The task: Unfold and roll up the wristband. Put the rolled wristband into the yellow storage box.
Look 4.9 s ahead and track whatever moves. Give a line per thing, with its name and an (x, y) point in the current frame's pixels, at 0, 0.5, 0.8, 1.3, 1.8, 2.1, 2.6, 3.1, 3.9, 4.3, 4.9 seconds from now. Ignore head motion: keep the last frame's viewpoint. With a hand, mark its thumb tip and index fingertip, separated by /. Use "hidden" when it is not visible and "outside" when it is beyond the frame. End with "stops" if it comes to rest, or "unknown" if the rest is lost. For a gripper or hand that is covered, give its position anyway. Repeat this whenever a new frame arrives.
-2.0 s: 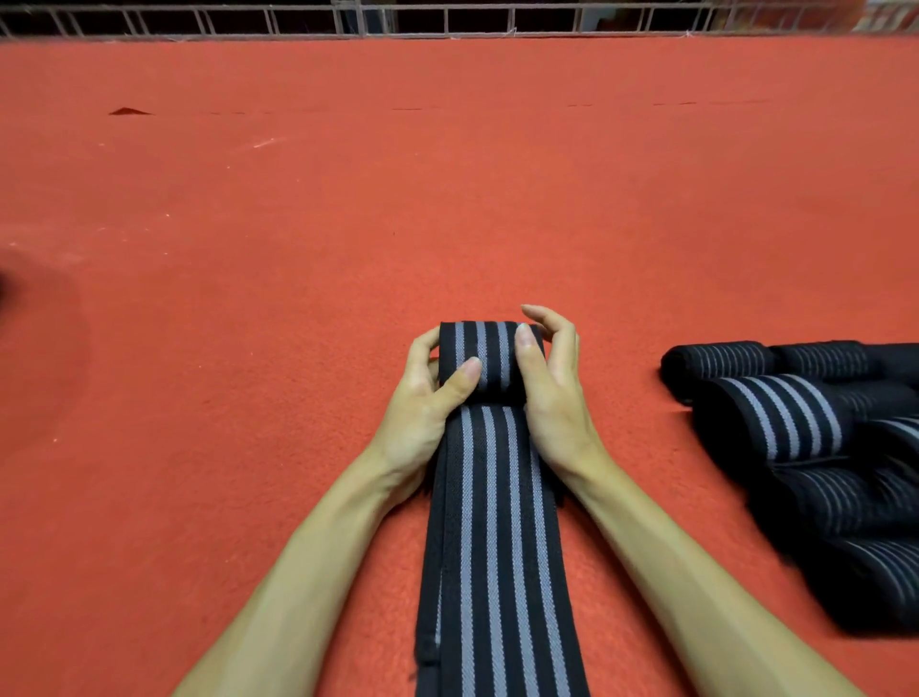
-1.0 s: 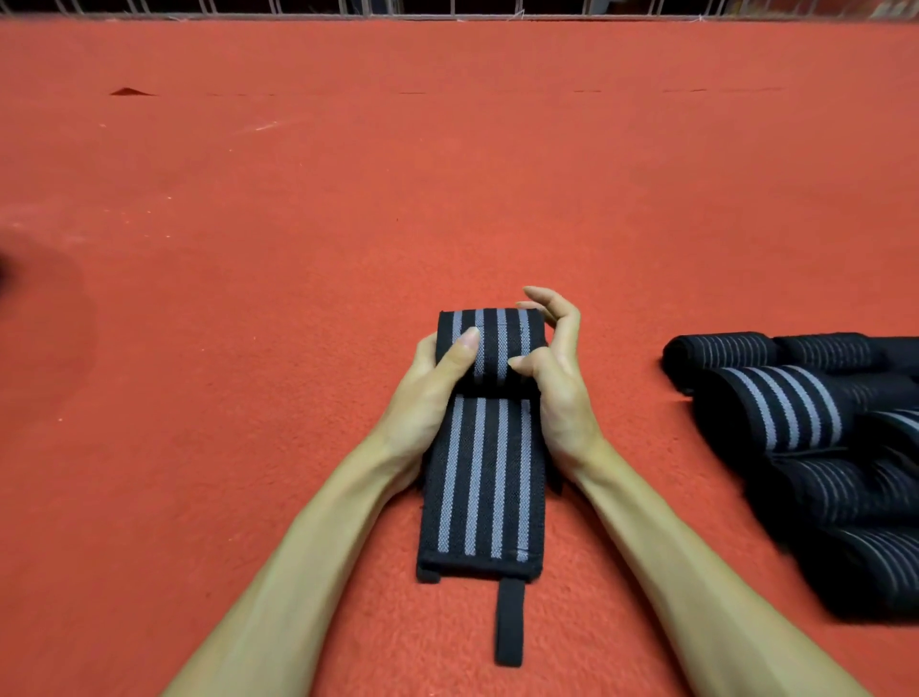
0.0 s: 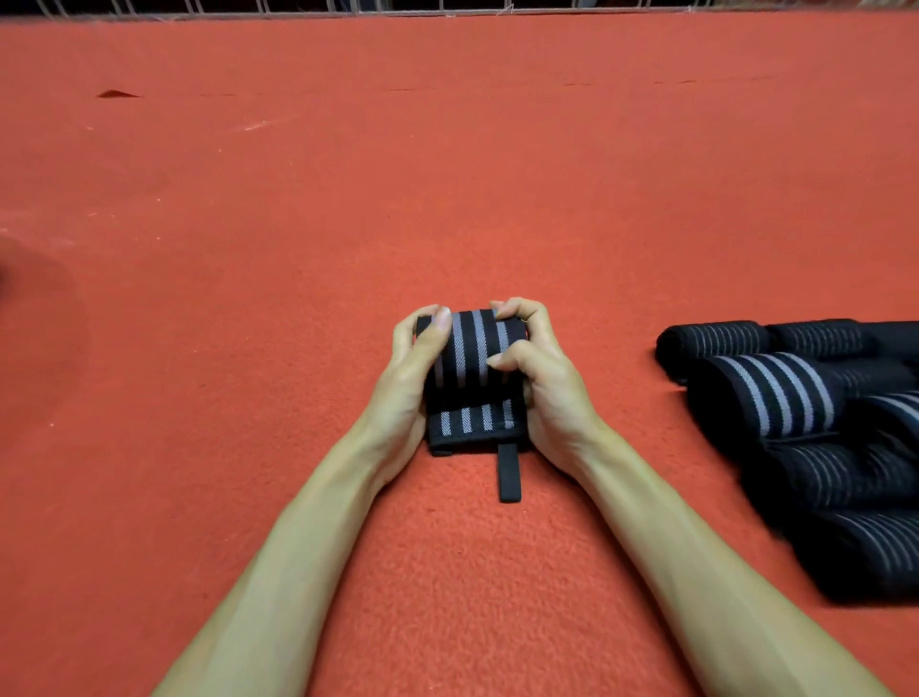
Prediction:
wide-striped black wristband: (474, 354) (476, 344) (465, 358) (647, 491) (676, 535) (645, 513) outside hidden hidden hidden outside
thin-striped black wristband: (864, 555) (864, 555) (864, 555) (864, 555) (857, 546) outside hidden outside outside outside outside
left hand: (460, 321)/(452, 314) (481, 344)/(455, 305) (466, 366)/(432, 327) (640, 499)/(592, 433) (706, 550)/(595, 462) (674, 520)/(571, 454) unknown
right hand: (493, 366)/(490, 321) (496, 333)/(492, 311) (484, 358)/(483, 319) (867, 539)/(859, 503) (886, 596)/(846, 502) outside unknown

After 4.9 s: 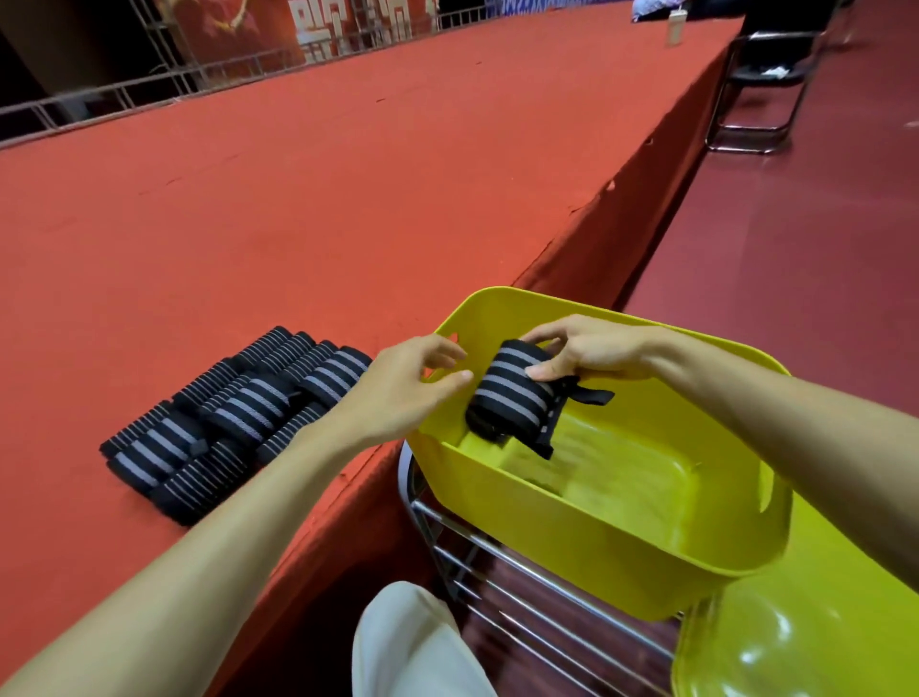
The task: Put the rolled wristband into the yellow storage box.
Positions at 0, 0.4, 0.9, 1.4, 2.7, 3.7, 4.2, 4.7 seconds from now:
wide-striped black wristband: (514, 391) (524, 423) (530, 431) stops
thin-striped black wristband: (201, 481) (201, 481) (201, 481) hidden (113, 547) outside (144, 483) (423, 333)
wide-striped black wristband: (158, 451) (158, 451) (158, 451) (158, 451) (158, 451) (115, 508) (127, 400) (563, 398)
left hand: (472, 369)/(467, 355) (415, 358)/(428, 345) (389, 365)/(399, 352) (205, 439)/(219, 429) (120, 582)/(105, 536) outside unknown
right hand: (524, 378)/(512, 355) (524, 415)/(530, 396) (538, 386)/(544, 371) (275, 356)/(280, 358) (161, 428)/(158, 427) (162, 512)/(112, 461) (170, 411)/(139, 329) (575, 395)/(544, 351)

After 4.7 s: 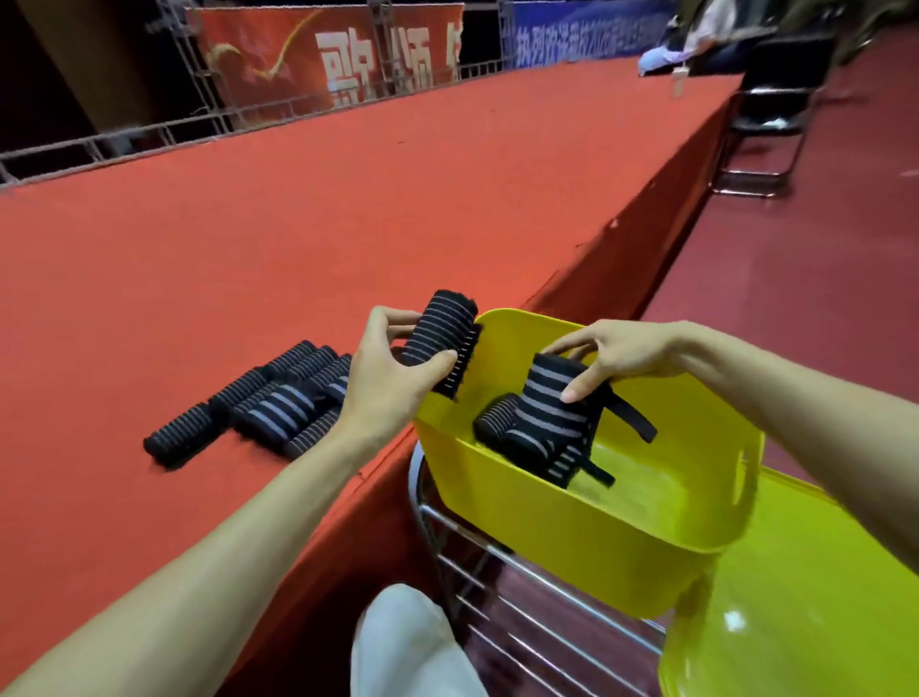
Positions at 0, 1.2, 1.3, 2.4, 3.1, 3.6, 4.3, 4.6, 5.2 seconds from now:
thin-striped black wristband: (438, 333) (501, 353) (501, 358) (646, 489) (625, 491) stops
wide-striped black wristband: (557, 402) (588, 456) stops
thin-striped black wristband: (182, 434) (182, 434) (182, 434) (182, 434) (182, 434) (186, 430) (170, 462) (219, 489) (197, 418)
thin-striped black wristband: (312, 434) (312, 434) (312, 434) (312, 434) (312, 434) (312, 434) (312, 434) (318, 445) (279, 373)
left hand: (449, 347)/(419, 320) (506, 371)/(485, 343) (507, 374)/(486, 346) (533, 391)/(536, 396) (307, 388)/(316, 389) (166, 445)/(159, 426) (158, 468)/(144, 459) (212, 499)/(184, 482) (188, 425)/(150, 422)
right hand: (568, 400)/(542, 363) (516, 299)/(492, 323) (512, 345)/(493, 336) (648, 469)/(645, 454) (360, 342)/(365, 351) (227, 393)/(228, 399) (301, 432)/(296, 418) (329, 453)/(300, 429) (282, 402)/(282, 356)

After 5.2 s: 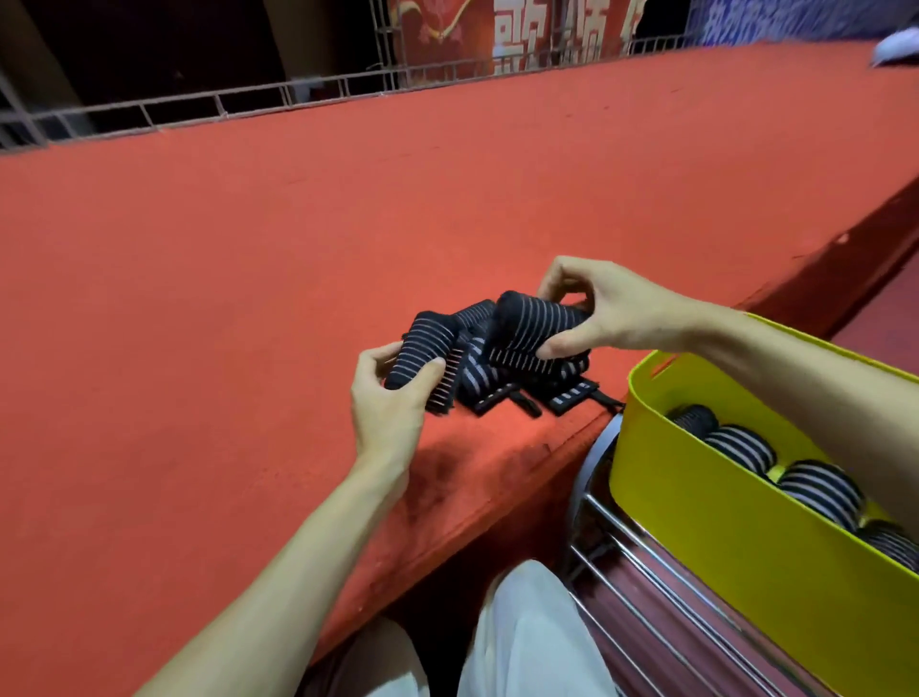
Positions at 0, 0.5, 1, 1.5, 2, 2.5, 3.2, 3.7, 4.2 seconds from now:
thin-striped black wristband: (424, 352) (673, 338) (662, 339) (657, 347) (706, 358) (707, 466) hidden hidden hidden
thin-striped black wristband: (541, 328) (754, 390) (662, 451) stops
left hand: (442, 357)/(408, 346) (701, 354)/(665, 326) (684, 354)/(658, 325) (677, 364)/(657, 333) (732, 376)/(714, 341) (702, 375)/(705, 364) (613, 372)/(632, 374) (495, 378)/(512, 369) (462, 367)/(443, 352)
right hand: (538, 357)/(544, 311) (772, 392)/(758, 368) (654, 472)/(669, 442) (670, 402)/(682, 408) (743, 358)/(723, 332) (700, 452)/(707, 447) (704, 479)/(698, 467) (591, 306)/(599, 317) (485, 322)/(487, 328)

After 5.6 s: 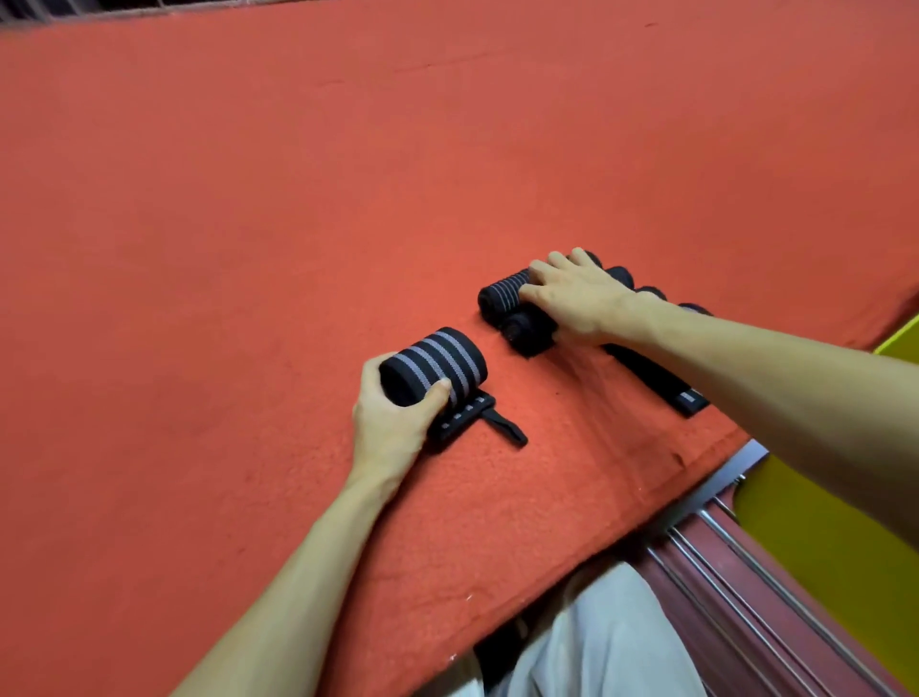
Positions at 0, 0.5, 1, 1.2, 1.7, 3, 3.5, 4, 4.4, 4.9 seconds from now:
wide-striped black wristband: (435, 371) (617, 353) outside outside outside outside outside outside hidden hidden
thin-striped black wristband: (531, 328) (638, 308) outside outside outside outside stops
right hand: (553, 322)/(532, 294) (621, 335)/(621, 262) outside outside outside/(905, 522) outside outside outside outside (628, 253)/(634, 260)

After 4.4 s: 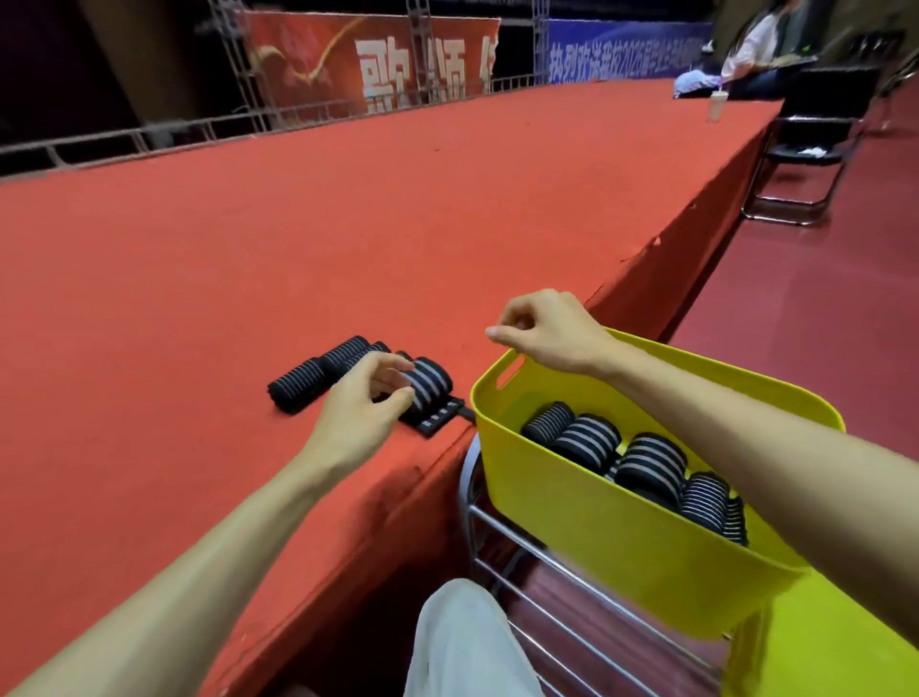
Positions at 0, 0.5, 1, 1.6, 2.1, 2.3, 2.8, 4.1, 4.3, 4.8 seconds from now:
thin-striped black wristband: (299, 384) (300, 383) (297, 393) (326, 432) (305, 378) (335, 343) (539, 336) (583, 364) (584, 369) (711, 473)
wide-striped black wristband: (424, 388) (424, 388) (424, 388) (419, 398) (381, 351) (424, 327) (673, 396) (736, 535) stops
left hand: (408, 391)/(416, 371) (277, 403)/(266, 382) (290, 400)/(276, 397) (325, 443)/(304, 436) (308, 391)/(279, 385) (343, 359)/(308, 347) (556, 356)/(545, 328) (600, 386)/(589, 355) (604, 394)/(597, 363) (610, 424)/(614, 415)
right hand: (486, 331)/(501, 344) (329, 337)/(332, 341) (361, 346)/(365, 347) (436, 414)/(404, 373) (391, 384)/(383, 320) (423, 340)/(420, 289) (652, 389)/(646, 366) (638, 325)/(608, 328) (617, 367)/(603, 349) (702, 456)/(703, 441)

